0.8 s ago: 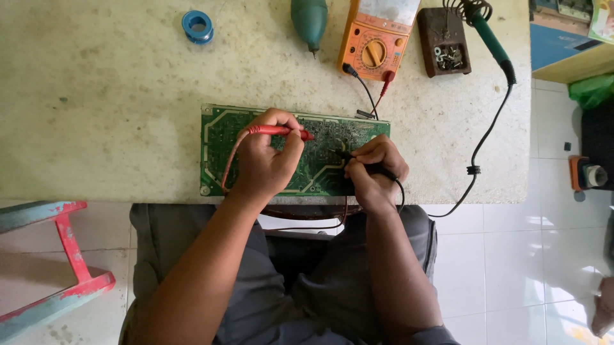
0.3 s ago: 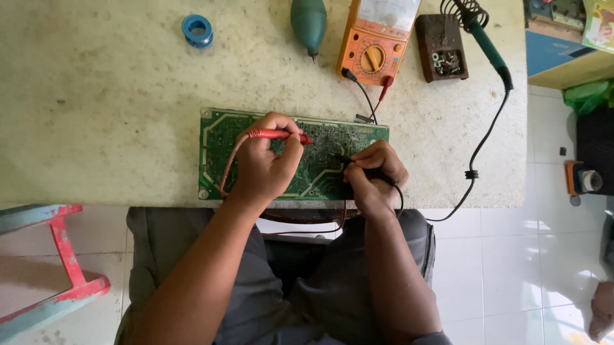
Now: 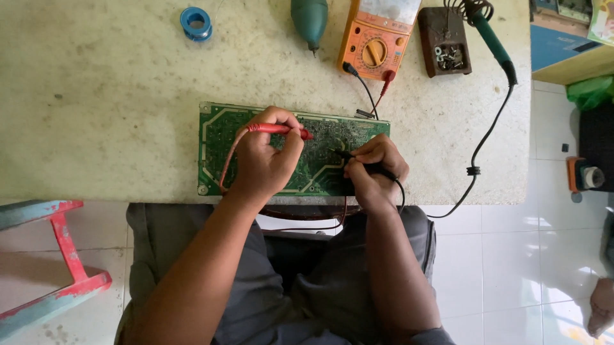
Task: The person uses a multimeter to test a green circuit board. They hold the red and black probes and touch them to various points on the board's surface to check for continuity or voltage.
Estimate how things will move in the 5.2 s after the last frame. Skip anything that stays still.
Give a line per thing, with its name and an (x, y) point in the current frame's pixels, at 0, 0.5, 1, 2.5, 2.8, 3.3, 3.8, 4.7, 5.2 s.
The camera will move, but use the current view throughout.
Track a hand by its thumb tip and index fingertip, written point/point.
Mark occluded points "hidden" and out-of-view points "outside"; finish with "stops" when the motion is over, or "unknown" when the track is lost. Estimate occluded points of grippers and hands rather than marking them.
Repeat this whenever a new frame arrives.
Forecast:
left hand: (295, 130)/(300, 132) (296, 132)/(300, 131) (295, 132)/(299, 134) (301, 142)/(304, 145) stops

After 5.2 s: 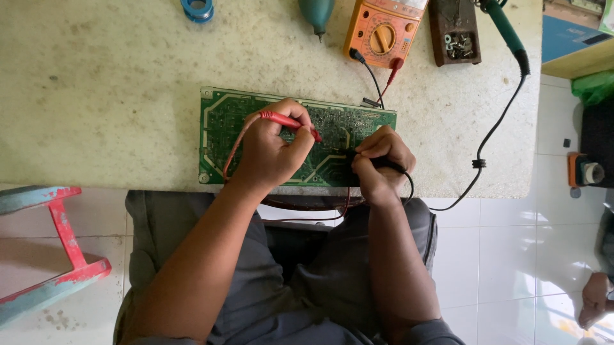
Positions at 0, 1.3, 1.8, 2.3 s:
red multimeter probe: (291, 123) (272, 120) stops
left hand: (307, 131)/(309, 132) (291, 122)/(294, 125) (287, 120)/(288, 126) (287, 119)/(291, 124)

